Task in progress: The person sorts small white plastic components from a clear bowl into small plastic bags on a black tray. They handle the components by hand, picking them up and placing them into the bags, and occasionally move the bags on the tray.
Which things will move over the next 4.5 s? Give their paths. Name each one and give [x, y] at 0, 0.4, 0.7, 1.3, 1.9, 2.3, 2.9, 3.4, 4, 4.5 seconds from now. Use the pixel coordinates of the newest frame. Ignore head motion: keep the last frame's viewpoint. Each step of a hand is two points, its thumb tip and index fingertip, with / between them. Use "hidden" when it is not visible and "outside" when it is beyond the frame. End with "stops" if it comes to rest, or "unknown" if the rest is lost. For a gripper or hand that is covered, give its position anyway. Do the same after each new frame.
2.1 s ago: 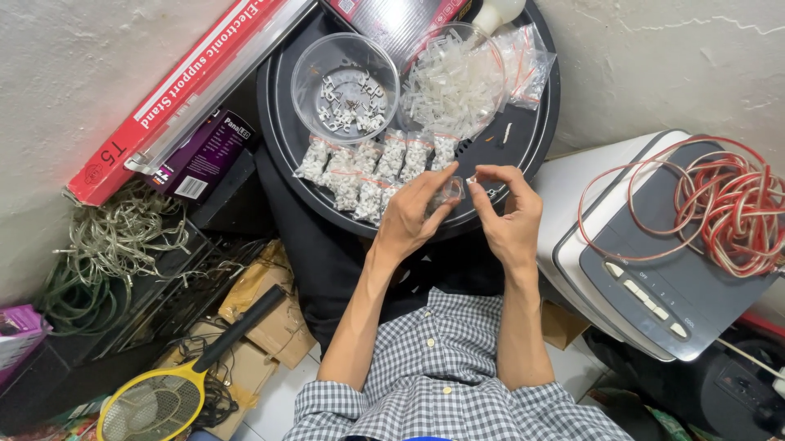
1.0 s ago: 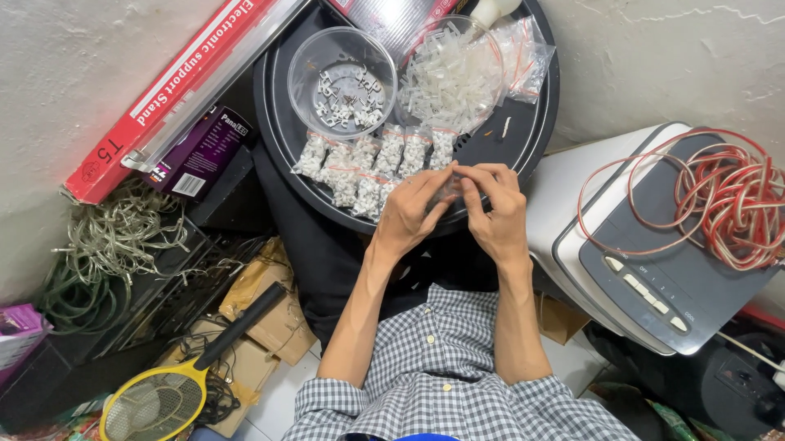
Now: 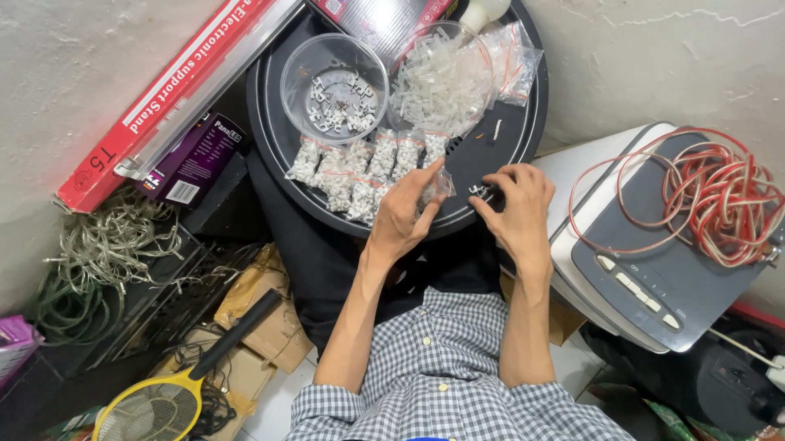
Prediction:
small white cable clip: hidden hidden [468, 172] [468, 172] hidden hidden hidden [478, 162] [451, 184] [452, 182]
right hand: [470, 198]/[484, 183] [470, 170]/[473, 168] [467, 184]/[471, 169] [475, 176]/[476, 165] [459, 183]/[446, 170] [444, 193]/[435, 175] [467, 168]/[461, 162] [475, 165]/[479, 156] [447, 186]/[453, 178] [449, 183]/[453, 174]

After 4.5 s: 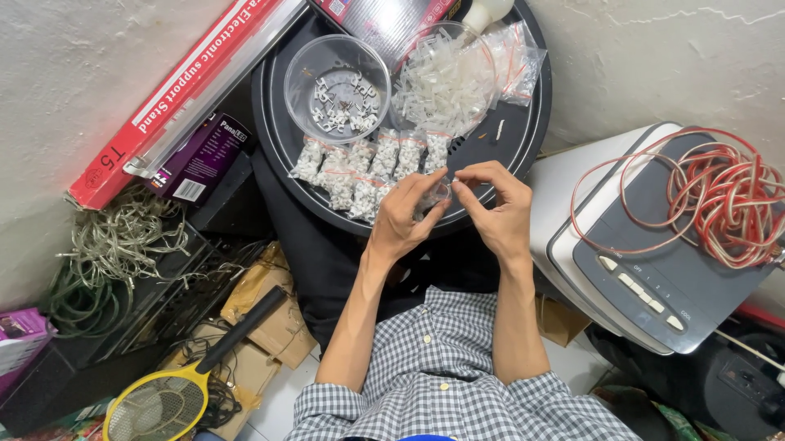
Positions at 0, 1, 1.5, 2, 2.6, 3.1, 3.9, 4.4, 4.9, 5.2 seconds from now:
left hand: [452, 200]/[448, 169] [451, 200]/[446, 169] [453, 202]/[448, 170] [452, 208]/[445, 175] [451, 209]/[446, 173] [438, 195]/[427, 159] [451, 196]/[443, 161] [453, 196]/[443, 158] [452, 198]/[442, 159] [447, 202]/[438, 170]
right hand: [452, 181]/[456, 173] [480, 173]/[477, 169] [477, 168]/[477, 173] [444, 191]/[442, 192] [454, 185]/[440, 185] [481, 190]/[485, 184] [482, 162]/[481, 148] [446, 183]/[450, 177] [438, 190]/[440, 193] [453, 182]/[453, 177]

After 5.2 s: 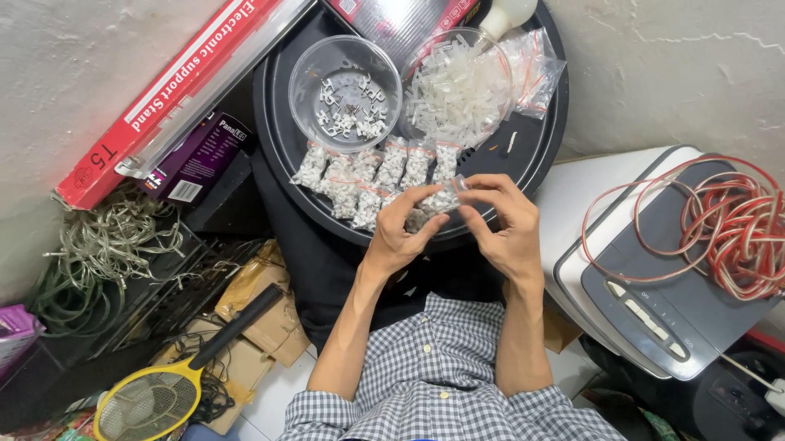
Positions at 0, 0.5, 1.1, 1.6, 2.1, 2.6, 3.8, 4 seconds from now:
small clear zip bag of white clips: [440, 198] [441, 200] [434, 203] [417, 199] [377, 210] [375, 198] stops
left hand: [450, 219]/[443, 185] [442, 216]/[442, 191] [452, 220]/[445, 180] [434, 203]/[419, 175] [397, 200]/[376, 183] [395, 194]/[375, 177] stops
right hand: [459, 202]/[460, 196] [465, 204]/[452, 202] [451, 210]/[432, 194] [474, 188]/[457, 171] [494, 177]/[482, 149] [369, 115]/[353, 83] [366, 123]/[350, 106] [359, 114]/[348, 109]

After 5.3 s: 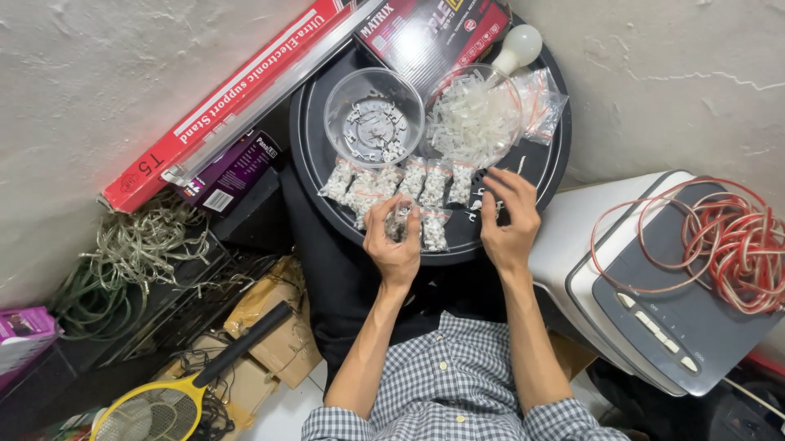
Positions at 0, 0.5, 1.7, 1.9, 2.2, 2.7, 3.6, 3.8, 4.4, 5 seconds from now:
right hand: [487, 189]/[483, 176] [348, 126]/[348, 98] [492, 196]/[491, 189] [502, 195]/[494, 182] [512, 193]/[505, 176] [393, 135]/[376, 114] [391, 125]/[378, 125] [383, 124]/[373, 113] [509, 184]/[503, 174] [445, 144]/[418, 129]

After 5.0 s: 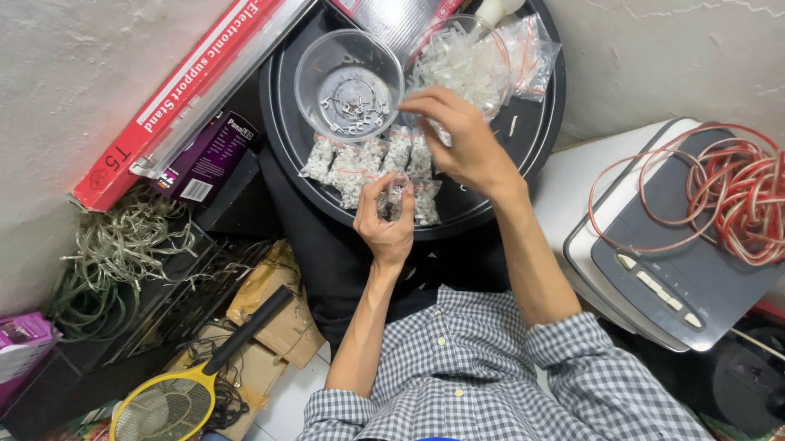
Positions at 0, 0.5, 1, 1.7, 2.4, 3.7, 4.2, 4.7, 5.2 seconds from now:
right hand: [426, 121]/[396, 107] [368, 118]/[347, 100] [368, 111]/[356, 109] [495, 177]/[488, 170] [393, 108]/[375, 102] [353, 127]/[326, 100] [336, 112]/[332, 103] [370, 97]/[346, 83] [337, 114]/[329, 108]

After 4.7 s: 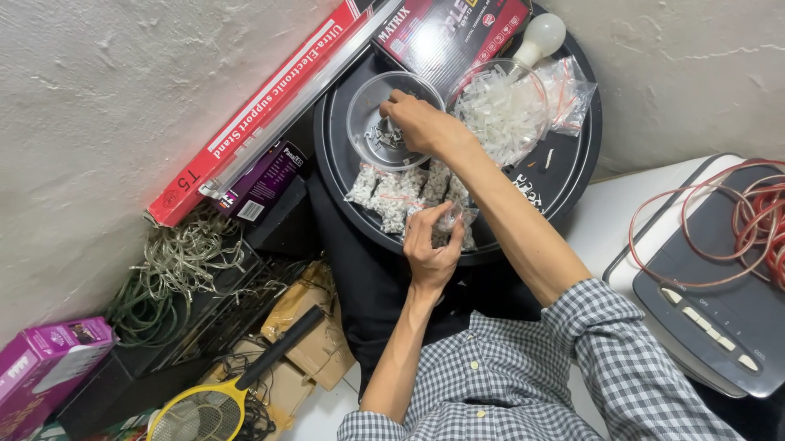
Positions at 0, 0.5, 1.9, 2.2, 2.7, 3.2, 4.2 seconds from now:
right hand: [409, 130]/[387, 118] [378, 146]/[370, 141] [529, 201]/[520, 192] [540, 199]/[525, 184] [429, 141]/[412, 135] [389, 145]/[383, 144] [491, 169]/[500, 170]

